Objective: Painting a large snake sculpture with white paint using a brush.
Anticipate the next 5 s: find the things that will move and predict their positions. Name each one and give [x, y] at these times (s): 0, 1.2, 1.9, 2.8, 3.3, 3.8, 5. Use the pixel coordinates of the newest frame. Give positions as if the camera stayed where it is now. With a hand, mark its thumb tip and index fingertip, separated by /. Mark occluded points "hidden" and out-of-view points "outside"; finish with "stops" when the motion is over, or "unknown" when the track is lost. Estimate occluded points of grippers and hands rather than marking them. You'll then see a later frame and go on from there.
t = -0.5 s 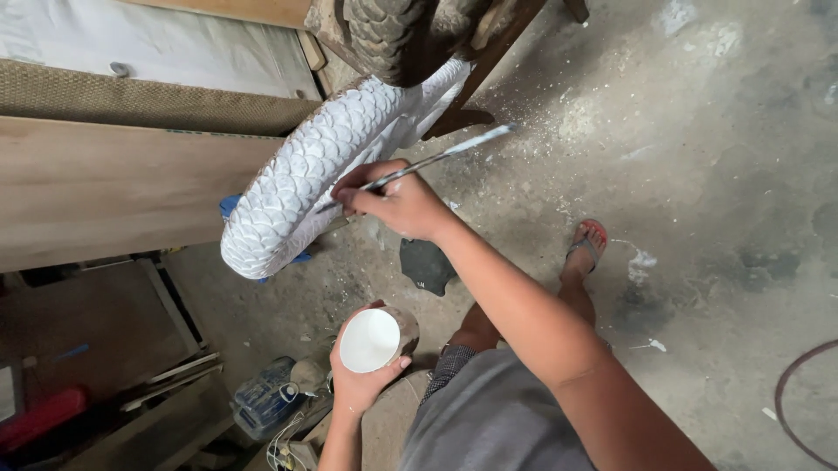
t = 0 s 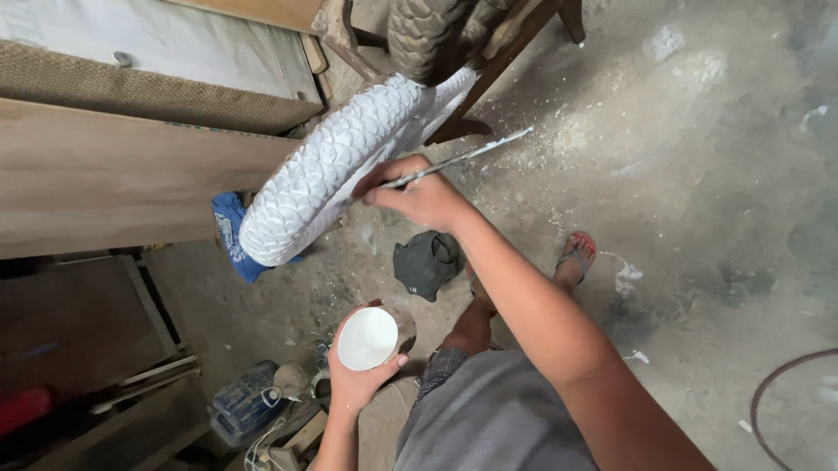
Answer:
long thin paintbrush: [439, 166] [439, 197] [437, 237] [394, 272] outside outside [594, 225]
cup of white paint: [373, 338] [365, 345] [334, 326] [324, 312] [315, 312] [354, 311] [493, 193]
left hand: [404, 356]/[368, 307] [396, 364]/[363, 317] [354, 352]/[335, 300] [342, 346]/[325, 288] [329, 341]/[319, 289] [365, 346]/[361, 288] [503, 212]/[488, 173]
right hand: [364, 195]/[356, 194] [367, 211]/[362, 216] [369, 220]/[365, 220] [342, 233]/[346, 222] [286, 415]/[307, 406] outside [524, 210]/[530, 214]

